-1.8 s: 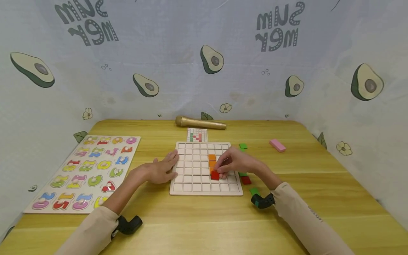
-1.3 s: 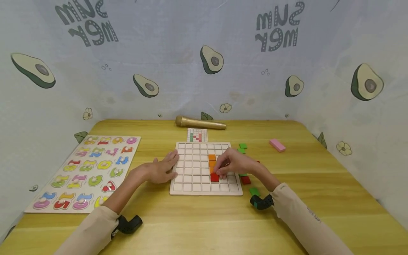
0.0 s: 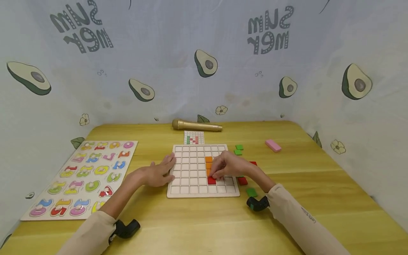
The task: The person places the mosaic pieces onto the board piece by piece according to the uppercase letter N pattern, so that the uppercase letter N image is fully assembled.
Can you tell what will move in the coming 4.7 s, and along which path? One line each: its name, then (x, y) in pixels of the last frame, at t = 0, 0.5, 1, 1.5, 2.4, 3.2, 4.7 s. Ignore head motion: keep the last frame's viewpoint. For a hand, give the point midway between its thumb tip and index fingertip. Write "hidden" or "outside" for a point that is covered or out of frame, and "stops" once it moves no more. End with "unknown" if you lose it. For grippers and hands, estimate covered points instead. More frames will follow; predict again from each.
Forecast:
right hand: (219, 178) (221, 177) (230, 171) (240, 169) (257, 164) (258, 165) (260, 166)

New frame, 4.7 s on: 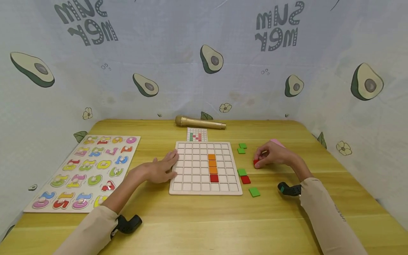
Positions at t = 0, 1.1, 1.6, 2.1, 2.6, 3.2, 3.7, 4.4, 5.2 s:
red square tile: (256, 162) (248, 162) (242, 163) (235, 164) (226, 164) (218, 167) (212, 168) (207, 169) (205, 171)
right hand: (264, 165) (255, 161) (251, 161) (244, 161) (235, 161) (227, 165) (221, 166) (216, 167) (215, 169)

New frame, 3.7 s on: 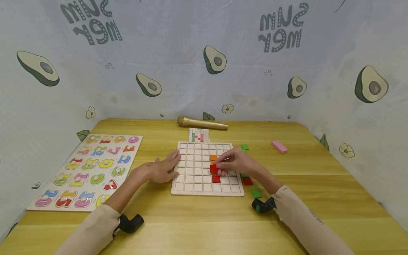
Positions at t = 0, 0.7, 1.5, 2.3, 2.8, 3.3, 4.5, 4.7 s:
red square tile: (214, 169) (209, 170) stops
right hand: (223, 167) (219, 167) (217, 169) (215, 172) (215, 171) (226, 165) (255, 178) (255, 179)

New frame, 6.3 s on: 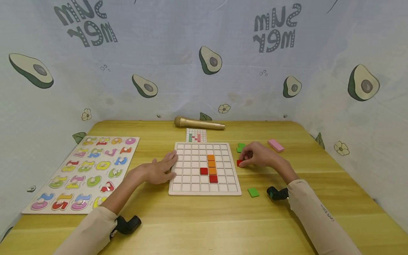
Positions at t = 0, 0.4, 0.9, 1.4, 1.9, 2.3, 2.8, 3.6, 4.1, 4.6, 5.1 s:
red square tile: (240, 163) (240, 163) (235, 160) (220, 156) (210, 157) (201, 160) (197, 162) stops
right hand: (248, 165) (249, 165) (243, 159) (229, 155) (218, 156) (209, 158) (205, 160) (203, 163) (203, 164) (203, 164) (205, 156)

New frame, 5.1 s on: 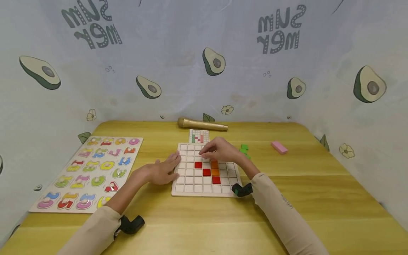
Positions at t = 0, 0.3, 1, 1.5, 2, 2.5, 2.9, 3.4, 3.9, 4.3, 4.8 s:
green square tile: (244, 147) (244, 147) (244, 147) (244, 147) (244, 147) (244, 147) (244, 148) (244, 147) (232, 141) (203, 151) (194, 155)
right hand: (208, 157) (214, 152) (240, 146) (251, 148) (254, 147) (254, 149) (255, 150) (255, 149) (243, 141) (213, 151) (204, 153)

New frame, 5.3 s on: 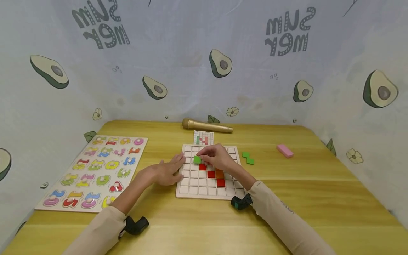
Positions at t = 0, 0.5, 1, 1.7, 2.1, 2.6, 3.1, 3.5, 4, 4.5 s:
right hand: (206, 157) (205, 159) (205, 158) (204, 159) (204, 159) (204, 159) (210, 154) (226, 146) (247, 148) (253, 155)

